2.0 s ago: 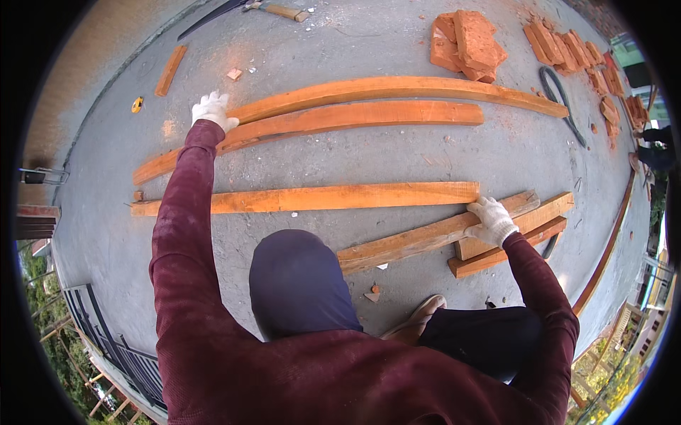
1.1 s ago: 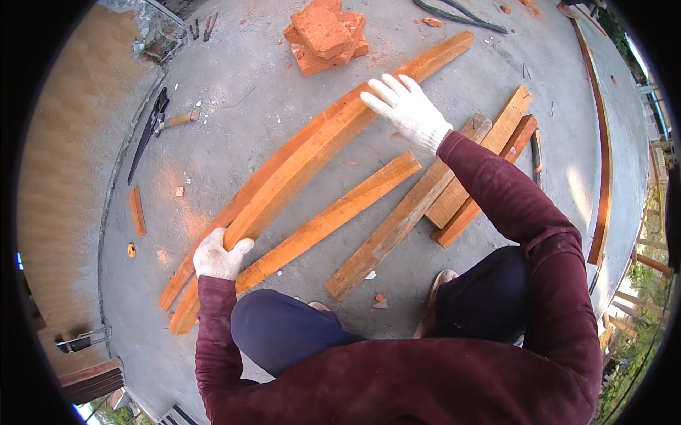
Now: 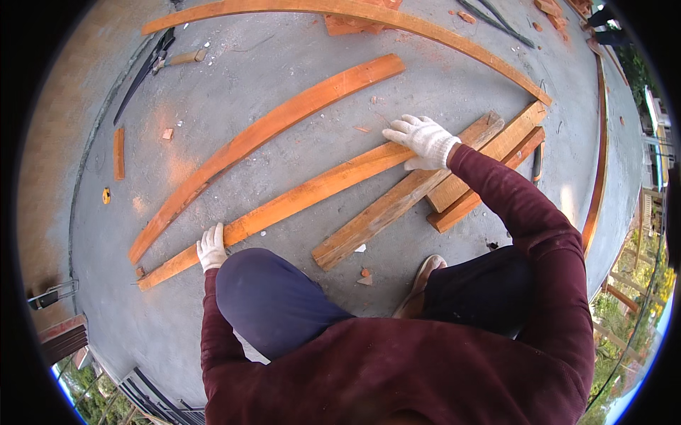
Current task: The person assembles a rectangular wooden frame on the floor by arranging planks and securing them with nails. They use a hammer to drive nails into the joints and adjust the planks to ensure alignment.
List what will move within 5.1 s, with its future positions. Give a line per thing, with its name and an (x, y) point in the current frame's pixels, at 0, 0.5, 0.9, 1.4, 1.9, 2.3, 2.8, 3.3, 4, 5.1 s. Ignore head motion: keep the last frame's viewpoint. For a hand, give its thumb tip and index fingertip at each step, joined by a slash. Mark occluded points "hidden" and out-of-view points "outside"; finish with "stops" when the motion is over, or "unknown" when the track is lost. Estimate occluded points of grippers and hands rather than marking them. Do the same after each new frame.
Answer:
reddish-orange wooden plank: (250, 139) (250, 139) (250, 139) (236, 145) (209, 136) (233, 121) stops
light orange wooden plank: (287, 203) (286, 220) (289, 230) (284, 234) (283, 236) (293, 231) (313, 235) (286, 243) stops
weathered brown plank with nails: (404, 195) (404, 195) (404, 195) (404, 195) (404, 195) (404, 195) (404, 195) (404, 195) (449, 200) (290, 190)
left hand: (239, 252)/(217, 223) (249, 241)/(246, 229) (257, 244)/(249, 223) (237, 170)/(227, 142) (209, 168)/(193, 136) (260, 262)/(241, 226) (250, 254)/(241, 226) (356, 259)/(352, 232) (412, 270)/(400, 247) (310, 199)/(264, 194)
right hand: (408, 161)/(387, 131) (423, 168)/(411, 141) (425, 188)/(419, 163) (417, 198)/(403, 171) (419, 197)/(402, 166) (401, 210)/(386, 181) (534, 135)/(539, 128) (484, 152)/(506, 133) (513, 145)/(524, 134) (494, 142)/(507, 129)

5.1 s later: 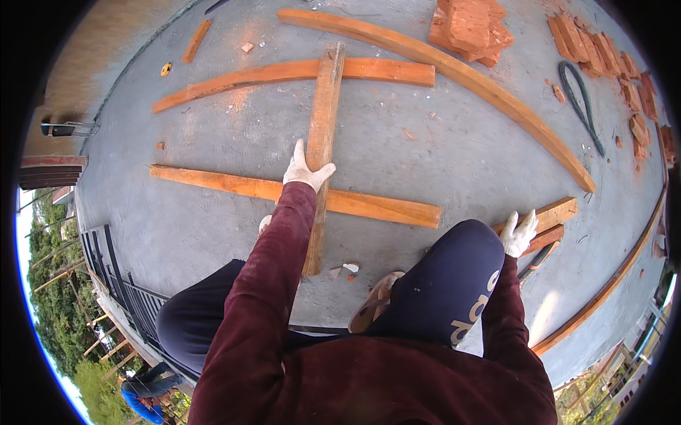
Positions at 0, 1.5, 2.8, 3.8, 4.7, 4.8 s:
light orange wooden plank: (277, 191) (275, 194) (301, 190) stops
weathered brown plank with nails: (320, 149) (321, 163) (306, 152) (330, 149) (348, 155) (347, 155)
left hand: (332, 166)/(298, 140) (322, 148)/(308, 140) (309, 148)/(285, 136) (267, 56)/(253, 41) (254, 107)/(236, 105) (254, 107)/(236, 105)
right hand: (514, 213)/(533, 210) (429, 228)/(443, 202) (509, 299)/(515, 292) (525, 248)/(526, 235) (322, 171)/(357, 149) (324, 168)/(360, 147)

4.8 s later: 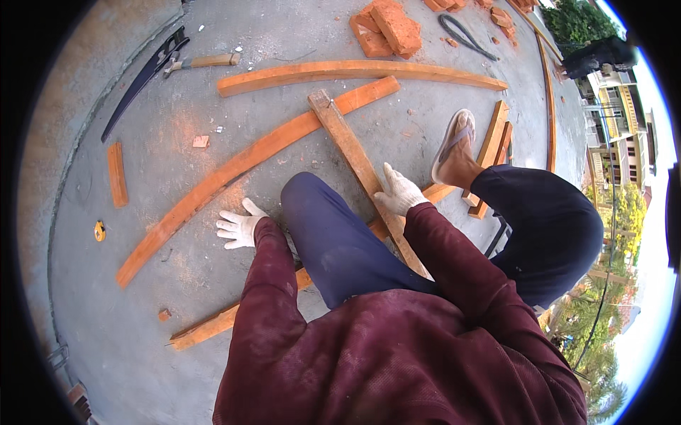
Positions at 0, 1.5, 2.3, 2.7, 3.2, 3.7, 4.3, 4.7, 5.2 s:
weathered brown plank with nails: (370, 178) (365, 168) (365, 168) (365, 168) (365, 168) (365, 168) (358, 179) (351, 184) (349, 187)
ball-peen hammer with taped wooden handle: (200, 62) (200, 62) (258, 76) (326, 101) (371, 157) (375, 159) (408, 152) (419, 152) (414, 142)
left hand: (245, 199)/(221, 212) (252, 205)/(226, 216) (254, 205)/(227, 216) (246, 199)/(222, 211) (245, 197)/(221, 209) (246, 195)/(219, 210) (331, 128)/(286, 135) (353, 154)/(307, 142) (347, 157)/(304, 147)
right hand: (377, 197)/(388, 164) (338, 108)/(352, 84) (223, 45)/(228, 45) (376, 163)/(364, 141) (381, 166)/(377, 189) (379, 175)/(375, 192) (397, 179)/(396, 179) (408, 175)/(407, 175) (407, 179)/(403, 174)

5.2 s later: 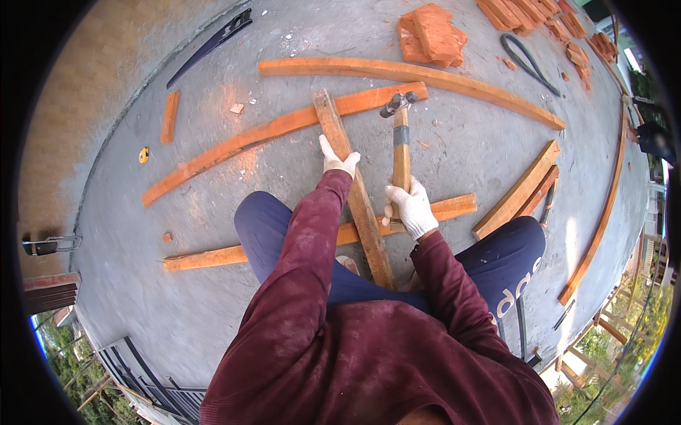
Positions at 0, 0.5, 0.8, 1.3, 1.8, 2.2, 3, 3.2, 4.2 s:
weathered brown plank with nails: (354, 186) (353, 187) (355, 185) (358, 179) (359, 173) (358, 174) (353, 151) (351, 149) (357, 142)
ball-peen hammer with taped wooden handle: (401, 149) (401, 137) (390, 145) (375, 117) (360, 120) (422, 43) (370, 127) (362, 89) (367, 117)
left hand: (355, 156)/(318, 137) (357, 159)/(321, 138) (359, 158)/(321, 140) (338, 140)/(329, 145) (339, 142)/(333, 149) (341, 143)/(335, 150) (343, 139)/(336, 146) (341, 141)/(333, 150) (346, 141)/(340, 150)
right hand: (388, 187)/(390, 182) (390, 180)/(394, 165) (389, 180)/(399, 162) (380, 145)/(388, 133) (370, 147)/(381, 140) (388, 91)/(388, 85) (384, 151)/(387, 146) (379, 127)/(385, 117) (383, 141)/(384, 141)

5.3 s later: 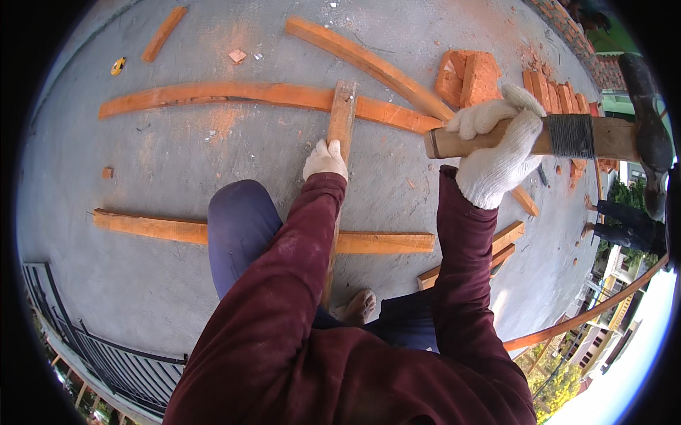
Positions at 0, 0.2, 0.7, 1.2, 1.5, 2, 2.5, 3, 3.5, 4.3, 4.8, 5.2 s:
ball-peen hammer with taped wooden handle: (548, 136) (388, 139) (558, 108) (512, 48) (396, 129) (532, 87) (522, 51) (431, 111) (418, 139) (455, 123) (409, 134) (479, 109)
right hand: (500, 109)/(498, 90) (383, 154)/(384, 157) (482, 85)/(475, 76) (467, 60)/(467, 52) (398, 137)/(397, 137) (456, 78)/(455, 73) (479, 68)/(474, 59) (416, 128)/(414, 125) (409, 158)/(409, 159) (437, 148)/(435, 141) (397, 157)/(396, 157) (430, 102)/(429, 99)

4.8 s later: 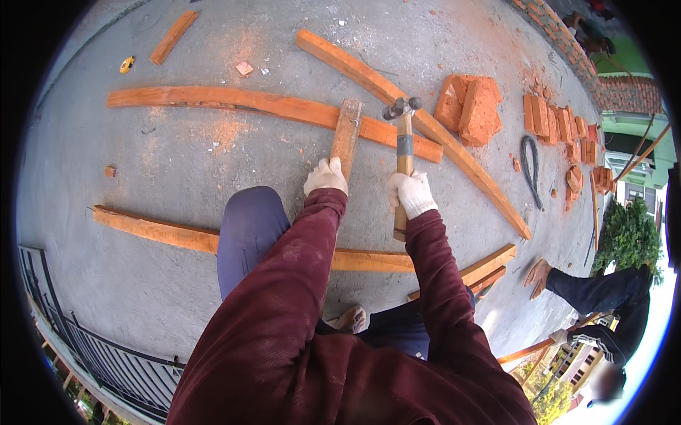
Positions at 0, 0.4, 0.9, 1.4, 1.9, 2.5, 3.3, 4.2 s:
weathered brown plank with nails: (342, 164) (341, 165) (338, 173) (329, 206) (333, 203) (329, 209) stops
ball-peen hammer with taped wooden handle: (404, 159) (472, 141) (508, 114) (407, 205) (396, 217) (394, 213) (403, 233) (403, 233)
left hand: (337, 160)/(328, 167) (334, 159)/(327, 166) (331, 157)/(324, 165) (330, 152)/(323, 161) (340, 154)/(313, 143) (350, 191)/(341, 164) (344, 189)/(330, 159) (344, 192)/(331, 160)
right hand: (392, 181)/(391, 180) (425, 133)/(424, 130) (448, 120)/(444, 107) (398, 231)/(405, 224) (389, 243)/(400, 236) (381, 242)/(395, 233) (363, 266)/(365, 259) (357, 269)/(358, 260)

